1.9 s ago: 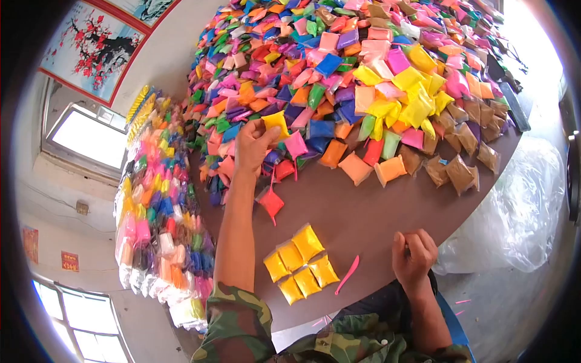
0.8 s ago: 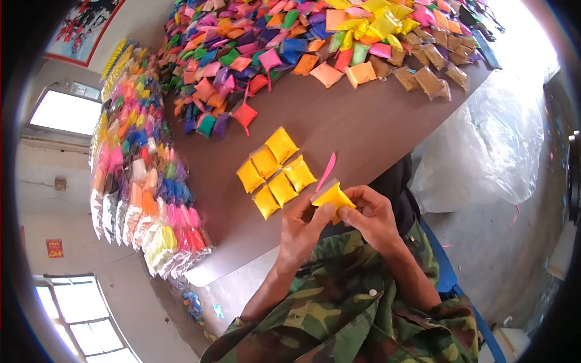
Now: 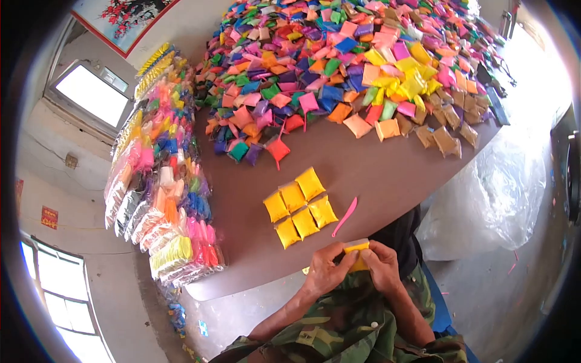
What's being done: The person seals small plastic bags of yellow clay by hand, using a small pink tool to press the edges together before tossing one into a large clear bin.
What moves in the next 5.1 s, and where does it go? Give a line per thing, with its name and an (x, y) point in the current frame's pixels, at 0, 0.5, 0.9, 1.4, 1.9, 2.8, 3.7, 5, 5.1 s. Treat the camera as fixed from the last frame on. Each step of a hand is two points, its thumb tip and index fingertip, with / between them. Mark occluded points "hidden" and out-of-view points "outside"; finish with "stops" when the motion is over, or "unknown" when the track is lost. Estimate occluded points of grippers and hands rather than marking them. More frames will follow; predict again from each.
small yellow clay bag: (358, 254) (373, 246) (372, 246) (374, 244) (377, 242) (372, 245) (372, 248) (378, 250) (382, 245)
left hand: (355, 254)/(353, 251) (368, 254)/(365, 251) (367, 252)/(362, 248) (366, 252)/(364, 248) (369, 256)/(367, 256) (367, 254)/(361, 252) (368, 257)/(365, 251) (377, 258)/(374, 250) (381, 252)/(376, 243)
right hand: (363, 251)/(356, 248) (380, 242)/(376, 240) (377, 243)/(369, 239) (378, 241)/(371, 238) (382, 243)/(376, 235) (376, 246)/(370, 239) (374, 245)/(369, 244) (386, 258)/(380, 245) (389, 251)/(383, 238)

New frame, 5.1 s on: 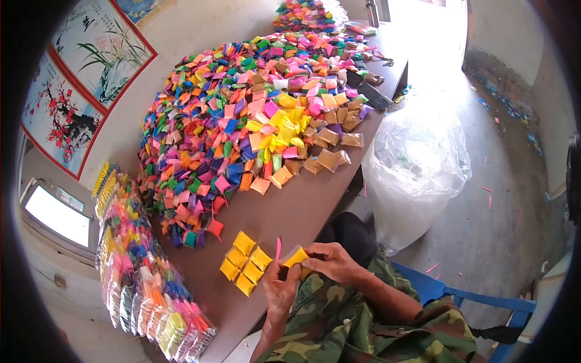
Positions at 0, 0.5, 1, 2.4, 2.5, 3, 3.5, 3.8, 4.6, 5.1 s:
small yellow clay bag: (297, 260) (281, 241) (332, 252) (345, 233) (347, 232) (353, 229) (359, 226) (347, 211) (297, 227) (241, 247)
blue wooden chair: (445, 295) (445, 295) (445, 295) (445, 295) (445, 295) (431, 310) (430, 303) (430, 295) hidden hidden
left hand: (298, 265)/(293, 261) (278, 245)/(274, 246) (331, 252)/(327, 251) (343, 235)/(339, 231) (345, 234)/(341, 230) (351, 231)/(350, 227) (355, 230)/(355, 223) (346, 218)/(343, 209) (298, 235)/(292, 231) (238, 251)/(239, 246)
right hand: (304, 262)/(297, 256) (300, 241)/(293, 236) (423, 180)/(419, 178) (398, 245)/(396, 251) (394, 247)/(394, 252) (393, 247)/(394, 252) (394, 247)/(394, 255) (394, 250)/(394, 258) (403, 251)/(404, 252) (277, 230)/(281, 236)

